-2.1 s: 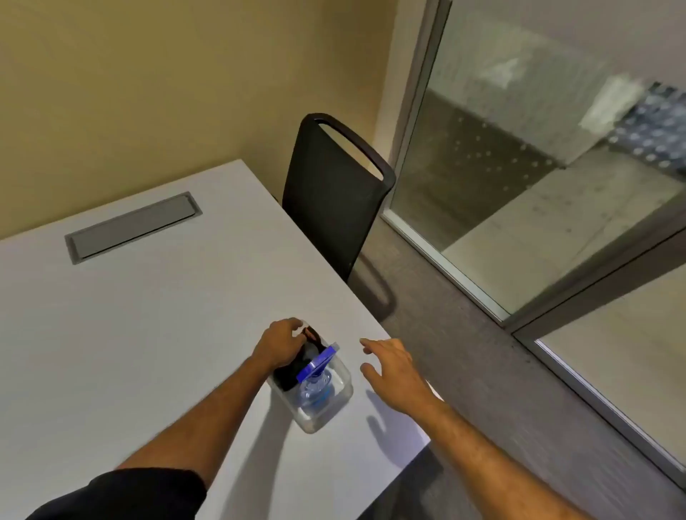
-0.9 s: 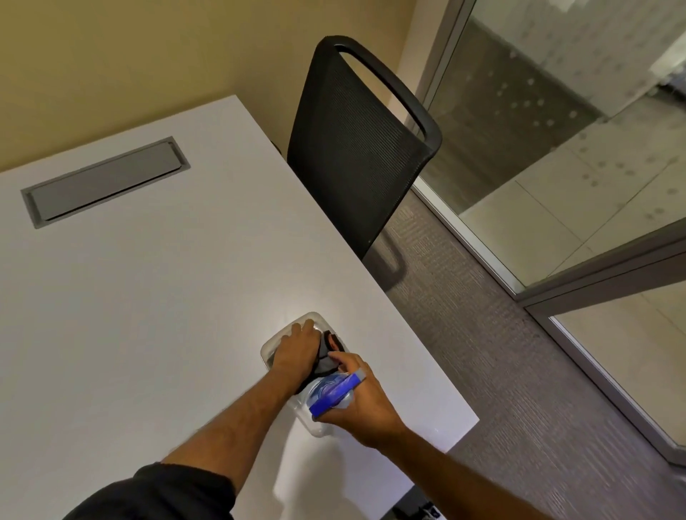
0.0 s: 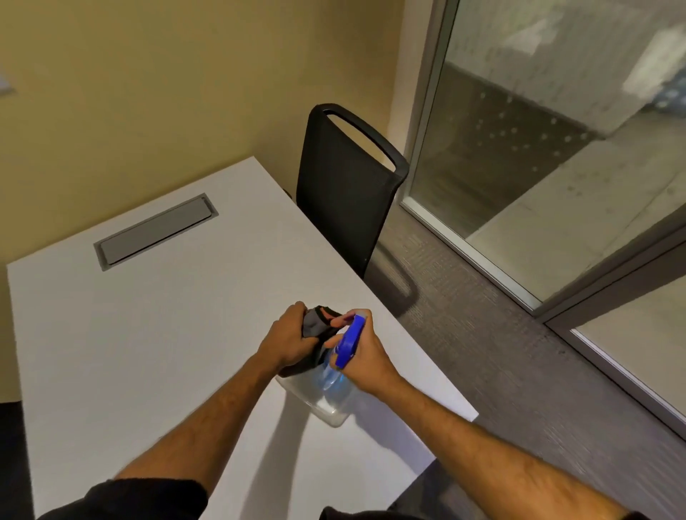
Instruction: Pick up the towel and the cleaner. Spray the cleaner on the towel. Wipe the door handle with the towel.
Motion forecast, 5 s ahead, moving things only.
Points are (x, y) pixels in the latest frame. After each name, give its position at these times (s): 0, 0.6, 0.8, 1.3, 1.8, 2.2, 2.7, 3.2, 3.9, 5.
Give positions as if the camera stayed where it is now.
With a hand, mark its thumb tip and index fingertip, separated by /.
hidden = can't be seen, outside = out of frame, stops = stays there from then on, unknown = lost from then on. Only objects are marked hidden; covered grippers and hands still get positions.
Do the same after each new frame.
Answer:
grey and orange towel with black trim: (314, 339) (470, 267) (563, 231) (654, 214) (660, 216) (649, 203) (648, 224) (638, 258) (466, 297) (490, 330)
spray bottle of blue cleaner: (340, 365) (543, 321) (654, 342) outside outside outside outside outside (490, 433) (434, 436)
left hand: (324, 332)/(310, 324) (443, 252)/(443, 221) (533, 198)/(505, 177) (621, 163)/(583, 166) (616, 165)/(598, 166) (610, 150)/(585, 147) (619, 168)/(576, 164) (586, 197)/(577, 195) (440, 245)/(424, 235) (466, 275)/(444, 264)
right hand: (328, 356)/(341, 321) (552, 289)/(572, 240) (679, 275)/(679, 269) outside outside outside outside outside (474, 412)/(474, 396) (469, 423)/(465, 376)

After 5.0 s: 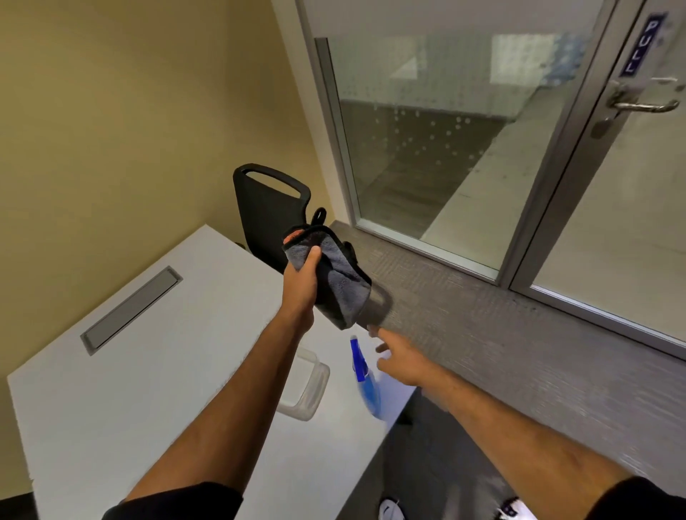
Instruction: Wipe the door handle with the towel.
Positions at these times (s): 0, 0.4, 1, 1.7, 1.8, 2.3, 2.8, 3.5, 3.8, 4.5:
grey and orange towel with black trim: (336, 276) (440, 241) (576, 173) (615, 103) (629, 98) outside outside (644, 96) (611, 94) (634, 107)
left hand: (316, 246)/(313, 246) (438, 205)/(431, 206) (588, 164)/(550, 157) (622, 89)/(615, 74) (638, 82)/(631, 65) (656, 39)/(675, 16) outside (675, 2)/outside stops
right hand: (377, 361)/(369, 327) (458, 219)/(467, 207) (572, 176)/(574, 164) (615, 99)/(620, 94) (630, 93)/(634, 90) outside outside (638, 112)/(657, 89) (613, 105)/(621, 85) (610, 121)/(613, 105)

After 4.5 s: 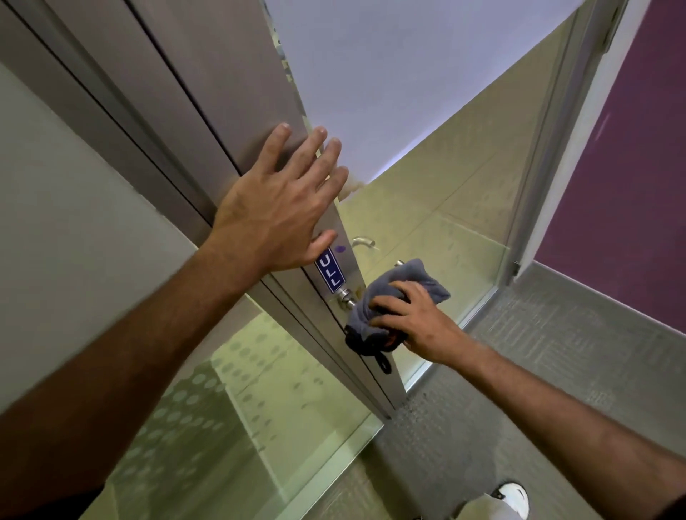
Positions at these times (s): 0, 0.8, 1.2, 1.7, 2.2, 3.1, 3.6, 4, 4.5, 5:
grey and orange towel with black trim: (390, 306) (372, 306) (370, 298) (362, 314) (372, 313) (380, 311) (373, 326) (379, 301) (376, 320) (405, 263)
left hand: (338, 229)/(338, 153) (337, 229)/(332, 160) (336, 229)/(331, 164) (336, 228)/(332, 166) (332, 227)/(331, 164) (331, 224)/(330, 162) (332, 226)/(332, 164) (331, 224)/(332, 160) (332, 222)/(333, 157) (334, 221)/(337, 155)
right hand: (392, 336)/(372, 322) (345, 324)/(347, 298) (363, 339)/(344, 331) (350, 295)/(362, 294) (363, 364)/(352, 356) (376, 307)/(388, 295) (374, 332)/(371, 309) (370, 306)/(388, 285) (381, 341)/(376, 316) (398, 267)/(428, 247)

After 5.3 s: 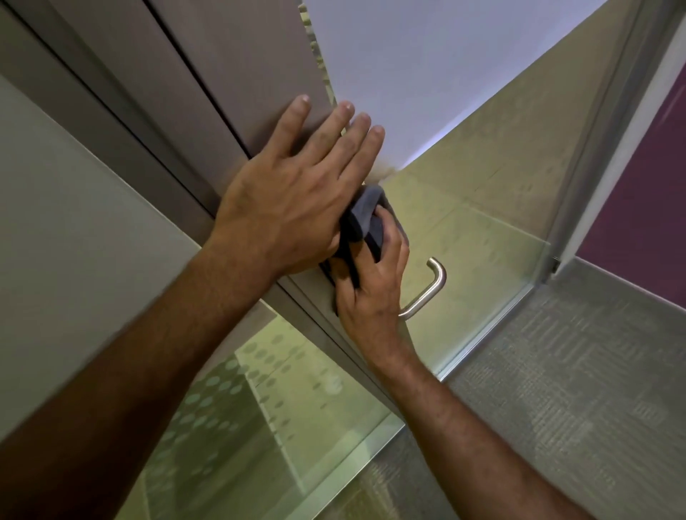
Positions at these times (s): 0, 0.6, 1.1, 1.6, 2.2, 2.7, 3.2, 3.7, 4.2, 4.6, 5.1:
grey and orange towel with black trim: (367, 234) (380, 286) (369, 276) (431, 236) (375, 296) (389, 297) (386, 309) (389, 316) (420, 299) (451, 279) (407, 327)
left hand: (367, 199)/(377, 117) (350, 207)/(373, 126) (352, 198)/(370, 130) (347, 198)/(370, 130) (346, 202)/(368, 130) (357, 245)/(384, 189) (360, 244)/(380, 203) (356, 241)/(365, 216) (355, 243)/(372, 210) (354, 242)/(372, 210) (348, 250)/(375, 212)
right hand: (340, 253)/(346, 218) (381, 303)/(383, 278) (372, 301)/(366, 265) (421, 236)/(442, 204) (383, 311)/(378, 290) (376, 310)/(370, 295) (379, 343)/(371, 321) (390, 319)/(392, 318) (422, 330)/(410, 316) (443, 273)/(439, 264) (413, 340)/(411, 319)

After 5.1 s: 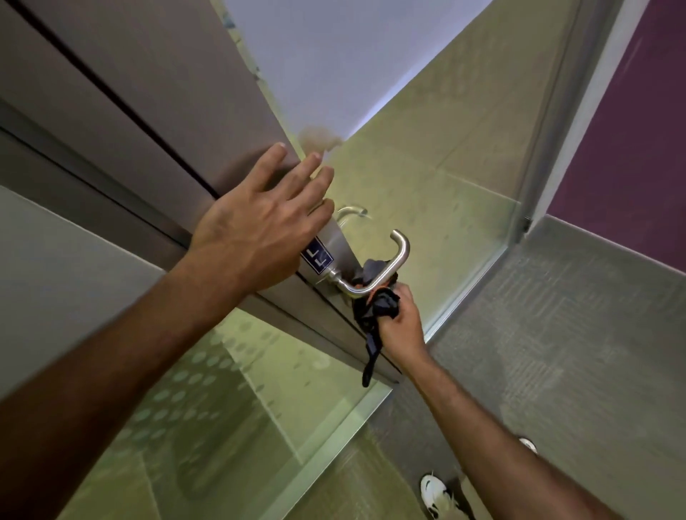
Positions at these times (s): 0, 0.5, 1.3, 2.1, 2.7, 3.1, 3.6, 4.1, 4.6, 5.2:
grey and orange towel with black trim: (374, 302) (348, 295) (348, 306) (354, 290) (337, 311) (359, 310) (356, 314) (382, 279) (397, 244) (399, 261)
right hand: (381, 314)/(377, 294) (344, 276)/(358, 271) (337, 263)/(346, 276) (328, 285)/(355, 256) (338, 300)/(350, 294) (361, 291)/(363, 283) (335, 290)/(356, 273) (361, 262)/(372, 243) (388, 237)/(390, 222) (385, 238)/(386, 237)

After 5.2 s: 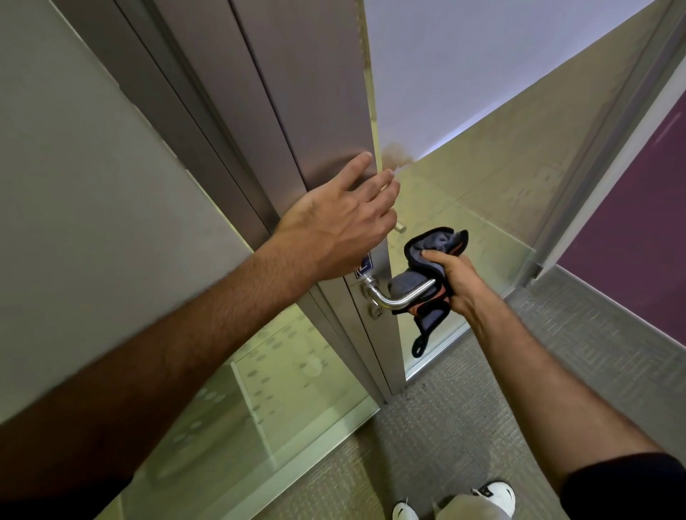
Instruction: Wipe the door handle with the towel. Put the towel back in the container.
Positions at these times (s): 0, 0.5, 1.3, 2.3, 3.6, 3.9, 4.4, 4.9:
grey and orange towel with black trim: (429, 281) (404, 300) (401, 304) (412, 297) (602, 261) (645, 319) outside outside
left hand: (367, 231)/(386, 198) (364, 231)/(386, 197) (363, 238)/(386, 201) (365, 234)/(388, 197) (633, 260)/(542, 229) outside/(680, 274) outside outside
right hand: (420, 257)/(419, 256) (403, 296)/(399, 290) (372, 327)/(362, 300) (385, 316)/(374, 283) (619, 182)/(559, 221) (602, 231)/(561, 287) outside outside

